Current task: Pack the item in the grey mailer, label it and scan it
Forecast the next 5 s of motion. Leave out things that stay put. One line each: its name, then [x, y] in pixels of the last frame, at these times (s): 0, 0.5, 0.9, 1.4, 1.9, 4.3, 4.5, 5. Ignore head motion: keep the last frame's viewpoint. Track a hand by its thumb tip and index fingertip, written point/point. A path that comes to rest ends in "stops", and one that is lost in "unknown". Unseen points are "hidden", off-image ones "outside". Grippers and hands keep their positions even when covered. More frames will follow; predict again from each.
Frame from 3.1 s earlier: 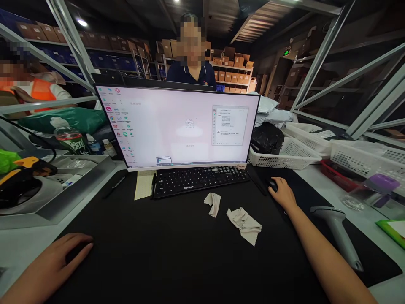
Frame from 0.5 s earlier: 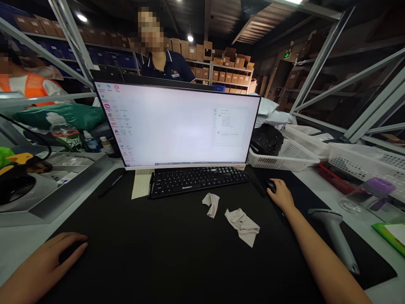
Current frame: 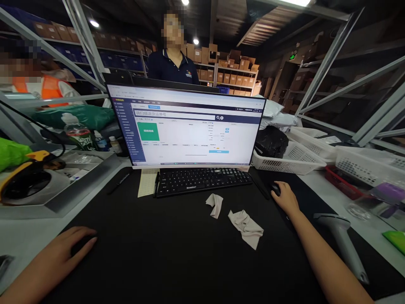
left hand: [94, 239]/[95, 237] [95, 239]/[97, 237] [95, 240]/[97, 238] [95, 240]/[97, 238] [96, 239]/[97, 237] [77, 233]/[69, 232] [75, 232]/[69, 232] unknown

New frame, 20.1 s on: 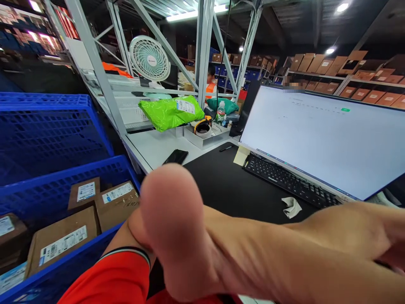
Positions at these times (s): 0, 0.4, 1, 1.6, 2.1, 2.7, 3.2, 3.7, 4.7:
black computer mouse: hidden [401, 262] [399, 263] outside outside outside outside stops
left hand: [238, 237]/[234, 268] [286, 173]/[294, 177] [256, 194]/[258, 191] stops

